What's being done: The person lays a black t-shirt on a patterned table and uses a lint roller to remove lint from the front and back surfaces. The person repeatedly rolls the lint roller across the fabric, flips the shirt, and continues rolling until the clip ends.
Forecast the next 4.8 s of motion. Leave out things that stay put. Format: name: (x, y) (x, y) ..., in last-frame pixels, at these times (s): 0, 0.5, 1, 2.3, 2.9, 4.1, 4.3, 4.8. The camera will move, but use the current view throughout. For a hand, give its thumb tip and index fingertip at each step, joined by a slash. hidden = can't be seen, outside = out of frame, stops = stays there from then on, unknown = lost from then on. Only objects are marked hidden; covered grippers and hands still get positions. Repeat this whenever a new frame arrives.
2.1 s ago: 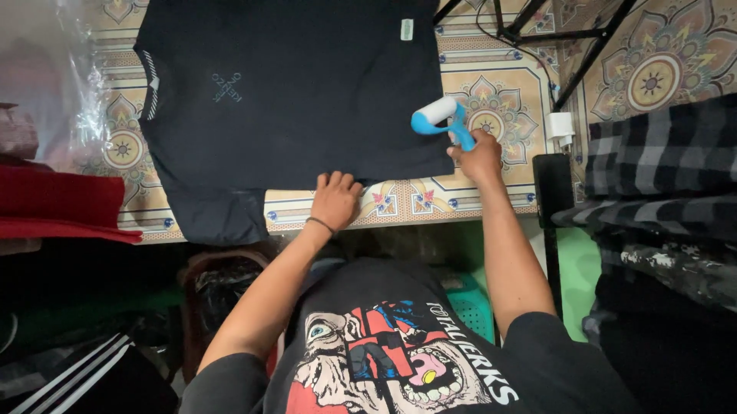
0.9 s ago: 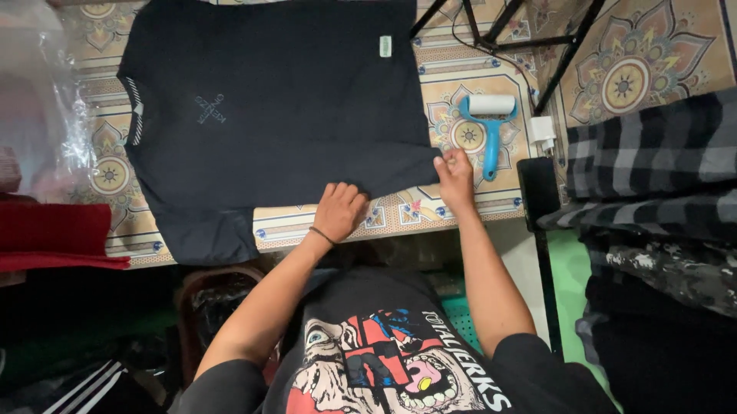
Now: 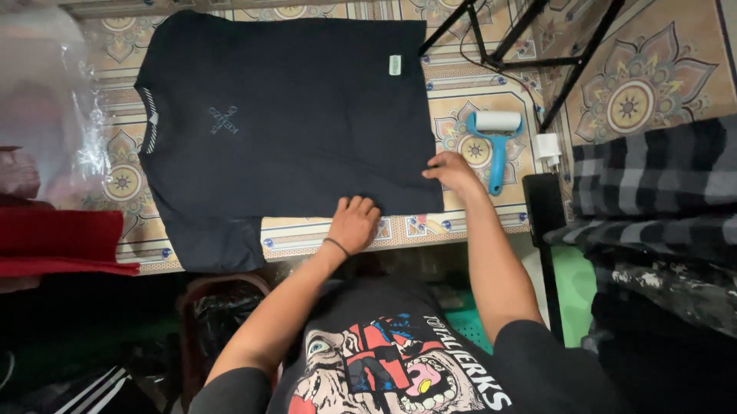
blue and white lint roller: (497, 135) (497, 135) (497, 135) (497, 135) (497, 135) (494, 129) (420, 158) (350, 180)
left hand: (378, 219)/(375, 218) (427, 217)/(425, 216) (428, 225)/(430, 213) (434, 229)/(434, 217) (430, 233)/(433, 218) (316, 213)/(292, 188) (293, 206)/(274, 192) (220, 232)/(197, 227)
right hand: (421, 173)/(431, 164) (423, 153)/(432, 142) (433, 119)/(438, 107) (406, 107)/(413, 89) (434, 93)/(434, 82) (485, 148)/(506, 130) (449, 165)/(451, 144) (366, 183)/(361, 171)

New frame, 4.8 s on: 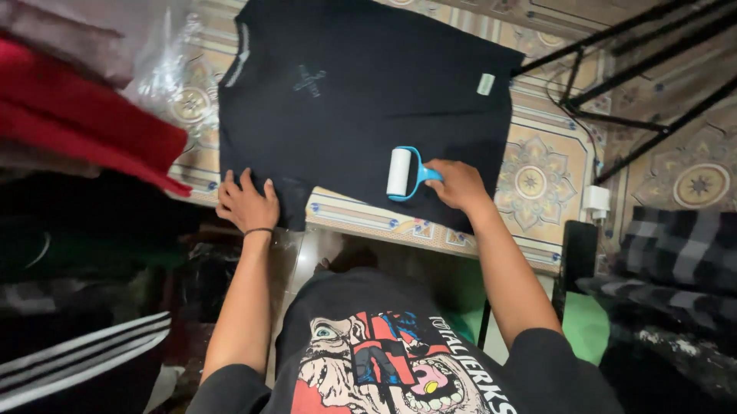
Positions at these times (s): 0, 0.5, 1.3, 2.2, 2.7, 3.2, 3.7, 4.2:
blue and white lint roller: (411, 174) (361, 165) (252, 141) (261, 160) (251, 185) (268, 203) (329, 169) (427, 185)
left hand: (271, 184)/(250, 173) (255, 205)/(240, 214) (250, 221)/(244, 223) (265, 220)/(269, 226) (246, 227)/(250, 221) (230, 224)/(246, 215) (261, 213)/(235, 224) (329, 208)/(327, 188)
right hand: (430, 181)/(427, 168) (375, 177)/(373, 163) (263, 150)/(261, 134) (270, 170)/(267, 154) (266, 198)/(262, 182) (283, 214)/(279, 197) (341, 185)/(340, 169) (439, 197)/(441, 183)

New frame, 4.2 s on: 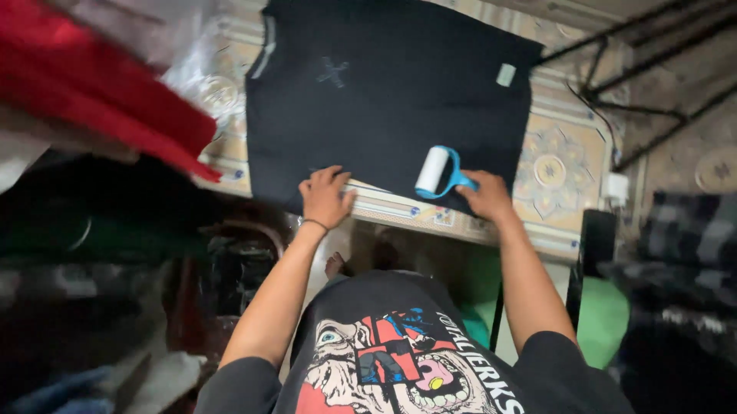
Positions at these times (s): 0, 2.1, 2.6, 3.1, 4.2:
black t-shirt: (389, 98) (406, 105) (397, 65) (378, 95) (369, 126)
blue and white lint roller: (443, 174) (592, 140) stops
right hand: (458, 184)/(459, 170) (542, 15)/(548, 5) (450, 67)/(464, 47) (421, 149)/(443, 125) (481, 140)/(508, 135)

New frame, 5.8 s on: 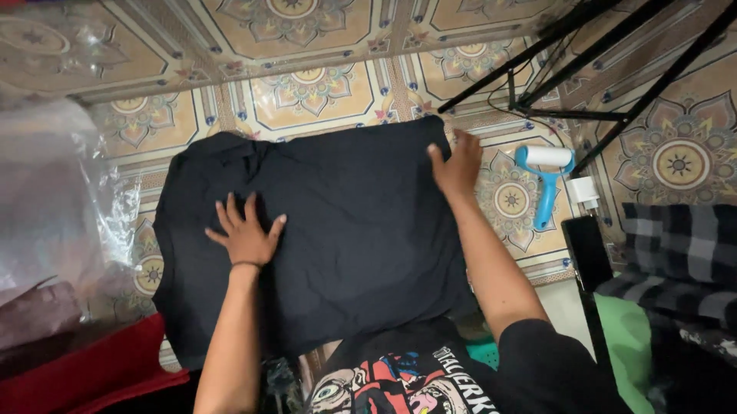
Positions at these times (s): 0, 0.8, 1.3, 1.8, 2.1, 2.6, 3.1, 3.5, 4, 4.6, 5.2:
blue and white lint roller: (547, 171) (547, 171) (547, 171) (547, 171) (547, 171) (547, 171) (547, 171) (544, 160) (412, 176) (411, 169) (246, 130)
left hand: (285, 222)/(258, 198) (270, 172)/(252, 153) (236, 162)/(221, 147) (289, 179)/(275, 153) (292, 190)/(271, 160) (289, 188)/(258, 163) (284, 171)/(257, 145) (358, 200)/(343, 171) (421, 270)/(410, 234) (233, 229)/(202, 216) (214, 197)/(178, 185)
right hand: (435, 146)/(456, 133) (398, 199)/(409, 173) (367, 190)/(375, 162) (318, 187)/(318, 154) (374, 160)/(379, 131) (410, 159)/(432, 134) (464, 161)/(490, 138) (535, 184)/(558, 166) (418, 195)/(432, 187) (412, 182)/(427, 179) (261, 132)/(265, 117)

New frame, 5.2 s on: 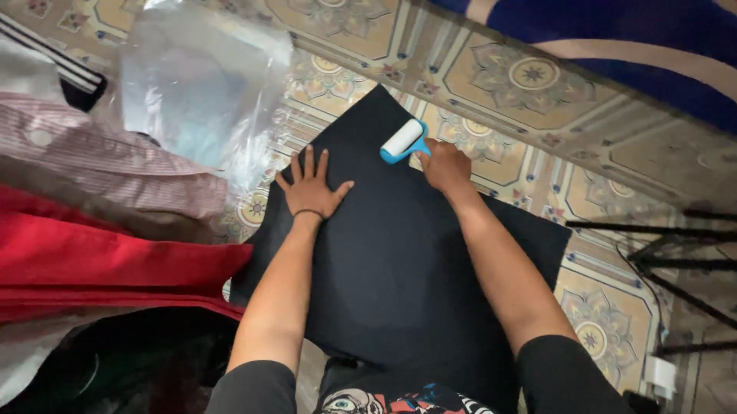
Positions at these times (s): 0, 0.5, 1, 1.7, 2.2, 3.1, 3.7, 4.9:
blue and white lint roller: (408, 144) (370, 104) (401, 154) (340, 174) (324, 173) (442, 211) (537, 270) (518, 289)
left hand: (351, 181)/(326, 153) (352, 181)/(324, 151) (347, 181)/(317, 151) (294, 182)/(281, 170) (293, 197)/(282, 184) (403, 244)/(403, 211) (439, 260)/(439, 222) (434, 276)/(431, 241)
right hand: (416, 153)/(424, 142) (381, 117)/(387, 106) (411, 152)/(415, 145) (351, 177)/(356, 174) (340, 187)/(344, 175) (456, 228)/(459, 216) (539, 284)/(544, 280) (529, 305)/(533, 304)

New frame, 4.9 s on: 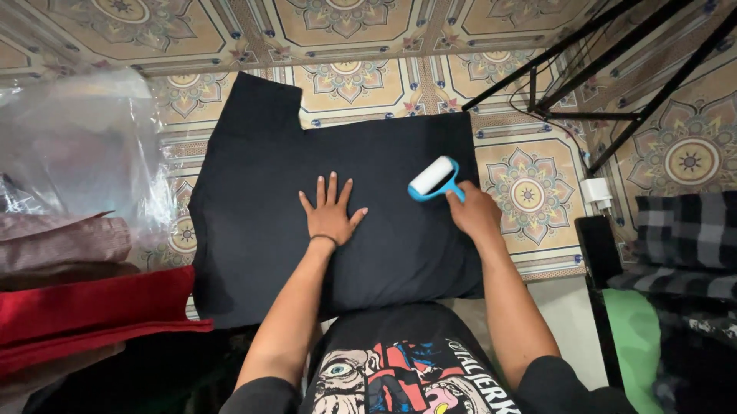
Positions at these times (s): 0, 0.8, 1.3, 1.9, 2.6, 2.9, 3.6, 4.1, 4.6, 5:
black t-shirt: (340, 221) (340, 221) (340, 221) (340, 217) (350, 191) (348, 156) (347, 170) stops
blue and white lint roller: (438, 182) (377, 192) (384, 188) (435, 141) (428, 90) (438, 73) (443, 199) (500, 200) (497, 205) (493, 203)
left hand: (366, 209)/(351, 182) (323, 201)/(313, 181) (318, 201)/(307, 183) (279, 168)/(262, 150) (266, 113)/(261, 115) (282, 86)/(259, 69) (278, 216)/(247, 207) (317, 216)/(288, 195) (392, 235)/(381, 207) (459, 272)/(469, 253)
right hand: (450, 189)/(458, 188) (390, 195)/(393, 193) (401, 200)/(402, 193) (451, 152)/(459, 146) (453, 108)/(453, 100) (465, 91)/(460, 80) (467, 208)/(465, 197) (508, 220)/(515, 212) (497, 226)/(510, 229) (507, 216)/(511, 219)

